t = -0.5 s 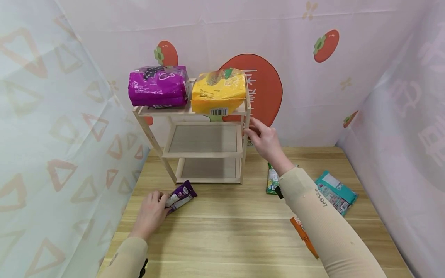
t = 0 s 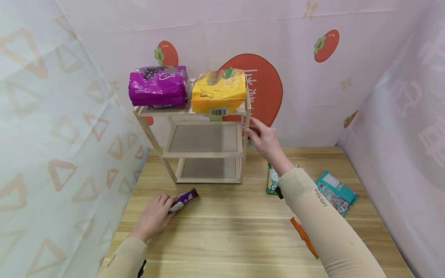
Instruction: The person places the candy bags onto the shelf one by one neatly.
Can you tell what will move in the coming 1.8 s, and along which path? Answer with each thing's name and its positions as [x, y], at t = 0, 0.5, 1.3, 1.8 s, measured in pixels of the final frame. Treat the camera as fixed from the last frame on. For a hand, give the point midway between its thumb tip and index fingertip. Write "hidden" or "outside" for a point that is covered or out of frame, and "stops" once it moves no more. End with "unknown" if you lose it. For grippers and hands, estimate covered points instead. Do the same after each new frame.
small purple Fox's candy bag: [181, 202] [184, 207] [190, 208] [190, 208]
left hand: [170, 208] [174, 212] [183, 223] [178, 210]

